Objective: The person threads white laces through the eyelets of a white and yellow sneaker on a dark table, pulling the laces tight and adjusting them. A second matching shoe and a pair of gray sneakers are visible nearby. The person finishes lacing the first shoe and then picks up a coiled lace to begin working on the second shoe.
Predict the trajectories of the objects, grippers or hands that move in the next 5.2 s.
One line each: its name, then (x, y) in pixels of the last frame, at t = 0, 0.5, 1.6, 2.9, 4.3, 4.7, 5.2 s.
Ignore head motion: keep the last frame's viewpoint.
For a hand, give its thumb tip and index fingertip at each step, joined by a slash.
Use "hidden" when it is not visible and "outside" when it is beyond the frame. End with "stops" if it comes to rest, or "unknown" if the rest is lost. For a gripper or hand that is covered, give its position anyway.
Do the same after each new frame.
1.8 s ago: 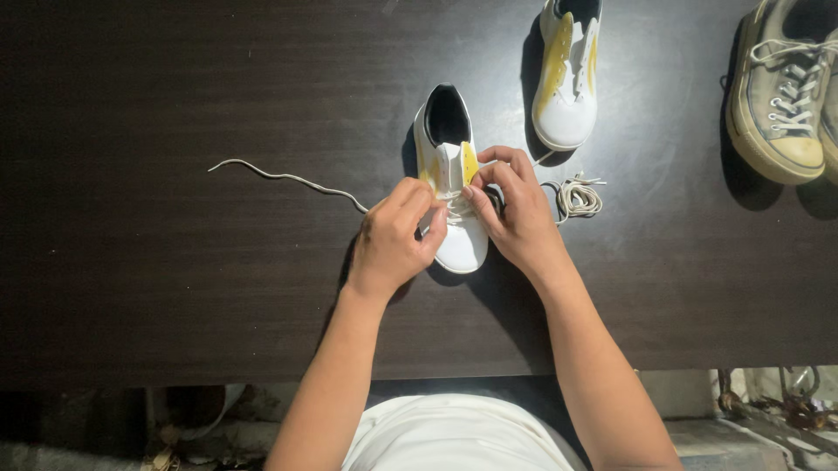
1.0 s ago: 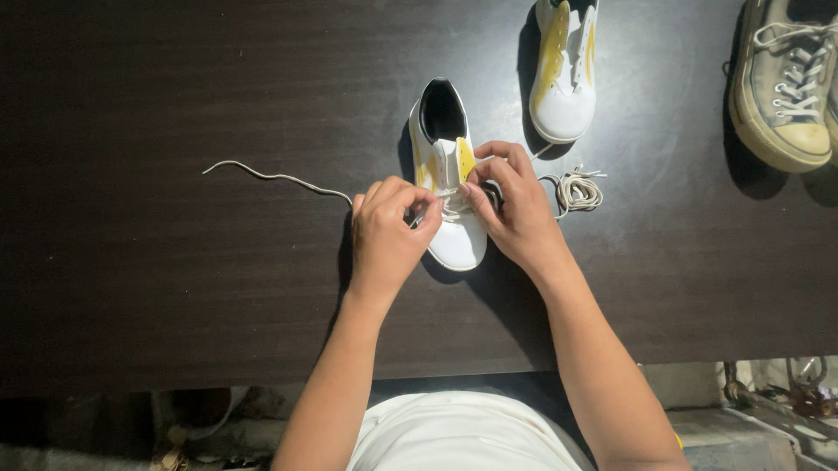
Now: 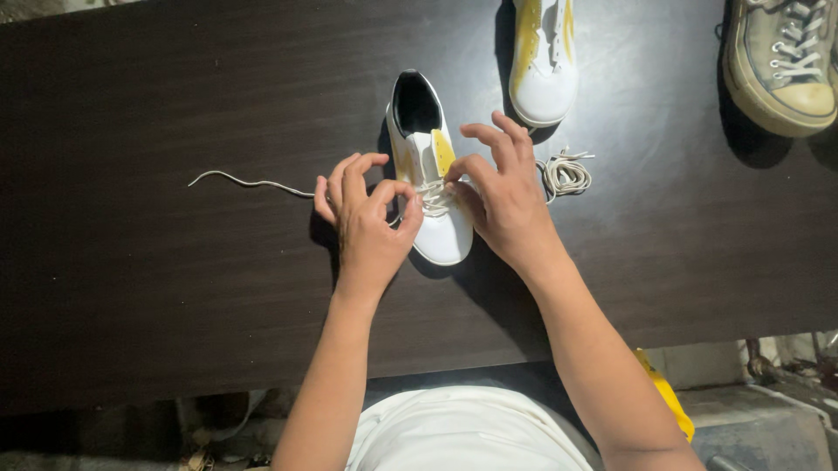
left hand: (420, 204)/(411, 204) (427, 198)/(415, 202) (433, 199)/(423, 200) (425, 187)/(416, 181) (380, 176)/(376, 172) (370, 176)/(363, 174) (304, 178)/(283, 157)
right hand: (453, 190)/(456, 175) (456, 192)/(455, 175) (448, 190)/(455, 175) (463, 174)/(464, 157) (472, 164)/(466, 156) (526, 143)/(524, 130) (509, 161)/(507, 141)

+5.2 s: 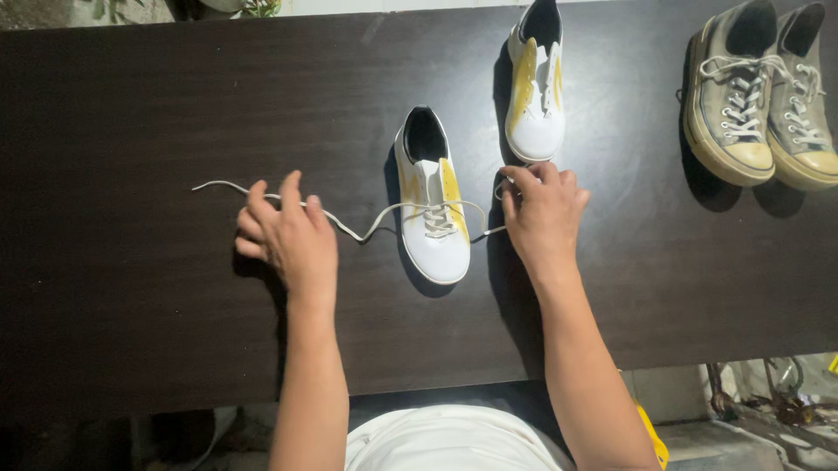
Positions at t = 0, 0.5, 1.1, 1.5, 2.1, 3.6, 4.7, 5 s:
left hand: (314, 200)/(295, 179) (356, 220)/(381, 209) (359, 194)/(339, 179) (346, 194)/(345, 191) (381, 195)/(388, 196) (415, 198)/(405, 195) (410, 200)/(407, 195) (409, 200)/(406, 194)
right hand: (506, 189)/(504, 172) (481, 211)/(480, 207) (466, 196)/(469, 183) (482, 193)/(489, 183) (474, 196)/(478, 195) (456, 210)/(468, 201) (461, 193)/(469, 190) (460, 186)/(467, 184)

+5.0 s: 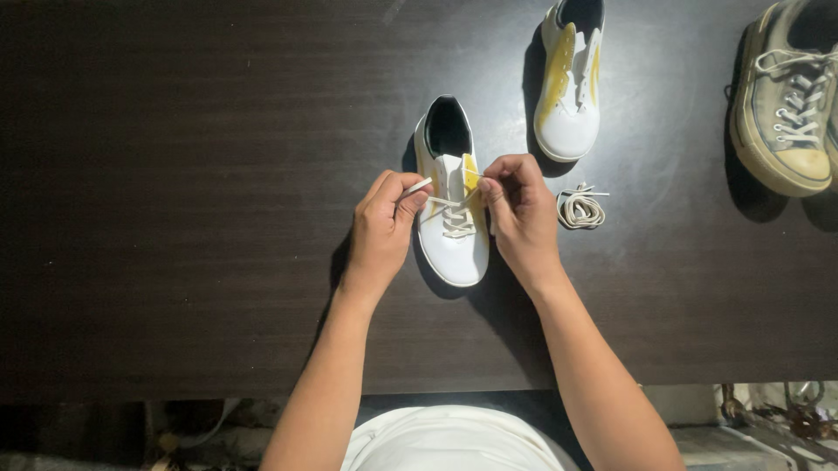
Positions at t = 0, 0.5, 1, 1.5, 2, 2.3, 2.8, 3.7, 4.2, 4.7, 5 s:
left hand: (428, 191)/(425, 184) (431, 199)/(430, 196) (417, 188)/(412, 185) (393, 183)/(398, 185) (403, 192)/(404, 185) (404, 194)/(406, 188) (412, 197)/(413, 183) (426, 208)/(419, 205) (428, 204)/(423, 203) (430, 203)/(424, 200) (437, 206)/(432, 201)
right hand: (482, 179)/(489, 178) (489, 189)/(495, 179) (500, 170)/(506, 167) (491, 189)/(498, 189) (482, 197)/(495, 199) (480, 196)/(494, 200) (467, 201)/(481, 196) (461, 221)/(453, 191) stops

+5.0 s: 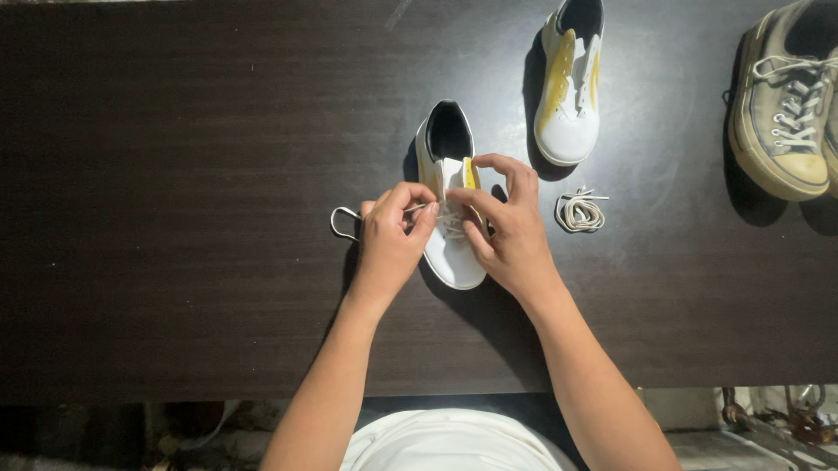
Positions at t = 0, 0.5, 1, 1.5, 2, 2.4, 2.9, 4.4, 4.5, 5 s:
left hand: (438, 208)/(433, 203) (446, 210)/(446, 175) (446, 203)/(437, 190) (445, 205)/(448, 195) (455, 202)/(444, 196) (452, 203)/(459, 179) (450, 195)/(453, 185) (410, 186)/(416, 182) (413, 187)/(419, 183) (393, 182)/(396, 183)
right hand: (465, 220)/(450, 195) (452, 209)/(455, 193) (465, 202)/(476, 183) (485, 213)/(455, 183) (490, 208)/(470, 185) (481, 203)/(466, 183) (478, 203)/(471, 183) (460, 211)/(459, 190) (459, 211)/(458, 189) (487, 190)/(491, 184)

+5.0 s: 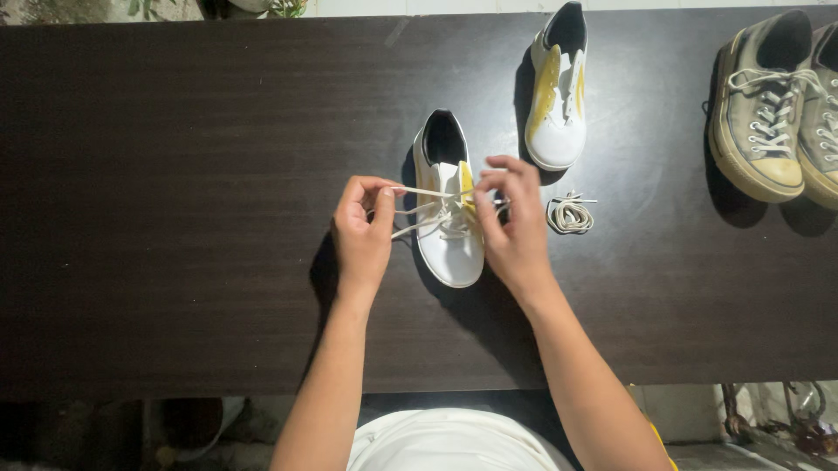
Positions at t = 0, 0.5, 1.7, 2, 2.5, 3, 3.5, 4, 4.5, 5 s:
left hand: (389, 189)/(393, 190) (351, 185)/(339, 161) (372, 188)/(371, 187) (422, 198)/(424, 180) (431, 202)/(424, 198) (427, 201)/(424, 200) (385, 181)/(383, 167) (433, 197)/(424, 196) (430, 197)/(423, 197) (383, 179)/(382, 183)
right hand: (478, 195)/(481, 189) (515, 178)/(525, 154) (539, 166)/(545, 163) (472, 199)/(472, 174) (476, 196)/(471, 180) (477, 195)/(477, 183) (524, 178)/(522, 160) (481, 196)/(474, 181) (474, 206)/(470, 191) (520, 178)/(522, 170)

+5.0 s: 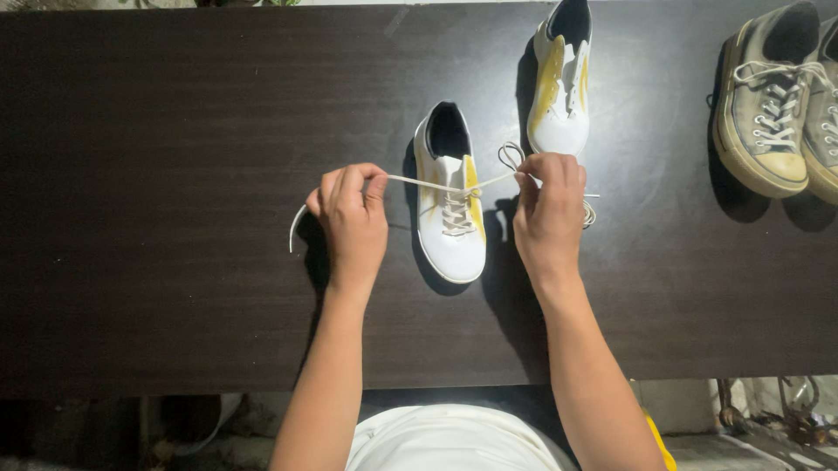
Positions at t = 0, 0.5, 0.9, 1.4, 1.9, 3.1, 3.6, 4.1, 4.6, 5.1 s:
left hand: (385, 176)/(385, 180) (447, 201)/(432, 190) (421, 190)/(421, 192) (409, 183)/(407, 174) (440, 200)/(433, 186) (449, 211)/(440, 188) (443, 205)/(434, 194) (443, 208)/(434, 202) (430, 204)/(425, 200) (431, 198)/(422, 195)
right hand: (524, 176)/(527, 167) (473, 197)/(470, 173) (475, 195)/(482, 187) (493, 197)/(493, 170) (477, 212)/(473, 202) (476, 215)/(461, 195) (481, 212)/(464, 193) (471, 211)/(459, 199) (480, 197)/(473, 186) (467, 196)/(474, 182)

